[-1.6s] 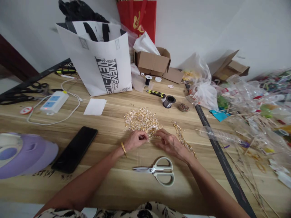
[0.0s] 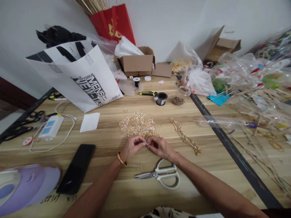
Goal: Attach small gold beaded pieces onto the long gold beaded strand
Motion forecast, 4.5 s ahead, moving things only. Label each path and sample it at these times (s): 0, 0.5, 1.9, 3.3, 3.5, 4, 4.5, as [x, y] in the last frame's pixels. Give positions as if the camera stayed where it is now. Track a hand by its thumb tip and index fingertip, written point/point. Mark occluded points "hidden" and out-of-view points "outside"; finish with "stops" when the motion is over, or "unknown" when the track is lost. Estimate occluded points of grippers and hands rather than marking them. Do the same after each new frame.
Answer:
small gold beaded piece: [147, 144] [146, 144] [147, 143] [143, 149] [143, 149] [145, 149] [147, 146]
left hand: [146, 144]/[146, 145] [147, 143]/[145, 144] [146, 143]/[144, 144] [140, 150]/[141, 152] [138, 148]/[140, 150] [142, 148]/[143, 150] [146, 151]/[145, 151]
right hand: [148, 147]/[148, 146] [147, 148]/[148, 143] [148, 147]/[147, 145] [147, 152]/[143, 151] [147, 152]/[144, 150] [148, 147]/[147, 149] [149, 142]/[149, 145]

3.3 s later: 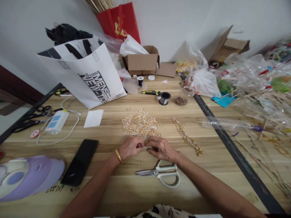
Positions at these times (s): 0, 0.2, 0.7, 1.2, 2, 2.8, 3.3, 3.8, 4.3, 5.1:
right hand: [149, 150]/[145, 148] [149, 150]/[145, 148] [150, 145]/[148, 147] [151, 140]/[151, 143] [149, 147]/[146, 145] [149, 147]/[149, 149] [149, 149]/[149, 151] [149, 150]/[149, 152] [149, 150]/[149, 152] [151, 141]/[151, 143]

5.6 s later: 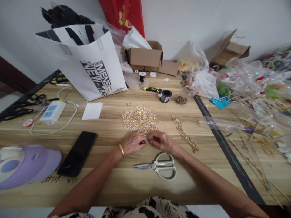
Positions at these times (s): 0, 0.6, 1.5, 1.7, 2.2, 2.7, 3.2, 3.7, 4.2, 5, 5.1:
white-handled scissors: [157, 167] [157, 167] [157, 167] [157, 167] [157, 167] [159, 170] [160, 157] [159, 151] stops
small gold beaded piece: [148, 140] [146, 142] [145, 139] [145, 140] [144, 140] [144, 134] stops
left hand: [146, 144]/[145, 146] [144, 143]/[144, 143] [144, 140]/[145, 140] [144, 140]/[145, 140] [146, 140]/[145, 138] [144, 134]/[144, 133] stops
right hand: [151, 142]/[150, 143] [150, 144]/[150, 146] [153, 142]/[152, 144] [152, 144]/[152, 146] [156, 154]/[157, 155] [168, 175]/[156, 166] [161, 170]/[156, 155] [158, 164]/[156, 144] [156, 159]/[153, 144] [158, 154]/[153, 145] [159, 154]/[154, 144]

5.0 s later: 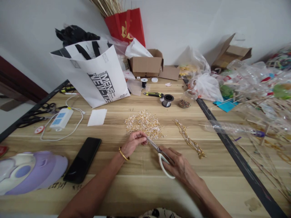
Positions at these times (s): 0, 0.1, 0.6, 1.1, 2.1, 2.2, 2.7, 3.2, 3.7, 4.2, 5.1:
white-handled scissors: [161, 155] [161, 155] [163, 156] [163, 156] [162, 153] [161, 154] [161, 153] [160, 152] [160, 152] [160, 152] [162, 170]
right hand: [162, 160]/[157, 150] [163, 160]/[157, 150] [164, 161]/[158, 152] [164, 160]/[158, 152] [164, 158]/[159, 148] [163, 158]/[159, 148] [164, 158]/[158, 149] [162, 158]/[157, 148] [162, 158]/[156, 148] [162, 158]/[156, 151] [167, 175]/[161, 169]

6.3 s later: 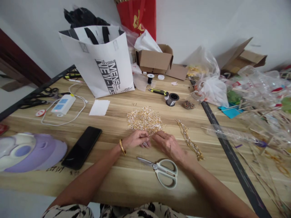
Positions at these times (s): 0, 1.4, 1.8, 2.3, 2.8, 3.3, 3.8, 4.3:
small gold beaded piece: [148, 139] [152, 141] [152, 139] [152, 140] [151, 145] [155, 144] [154, 144] [153, 146]
left hand: [152, 139]/[149, 142] [154, 144]/[153, 139] [154, 141]/[152, 140] [154, 142]/[152, 140] [153, 146]/[149, 146] [156, 145]/[153, 145] [153, 145]/[154, 145] [150, 145]/[151, 148]
right hand: [155, 142]/[153, 143] [161, 140]/[159, 140] [161, 139]/[159, 140] [161, 140]/[159, 140] [160, 141]/[158, 141] [159, 146]/[155, 145] [157, 146]/[156, 147] [156, 146]/[155, 148]

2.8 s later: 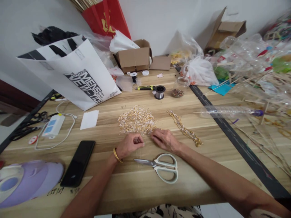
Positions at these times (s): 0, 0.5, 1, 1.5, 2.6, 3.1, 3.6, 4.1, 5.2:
left hand: [146, 145]/[143, 145] [149, 143]/[146, 144] [147, 144]/[148, 143] [145, 145]/[146, 147] [142, 146]/[143, 146] [137, 145]/[139, 145] [136, 143]/[138, 145] [139, 140]/[140, 141] [143, 144]/[143, 147]
right hand: [152, 138]/[151, 138] [151, 143]/[148, 143] [150, 144]/[150, 145] [149, 144]/[150, 146] [150, 147]/[146, 148] [150, 147]/[148, 148] [150, 146]/[148, 148] [150, 145]/[147, 145] [150, 144]/[147, 144]

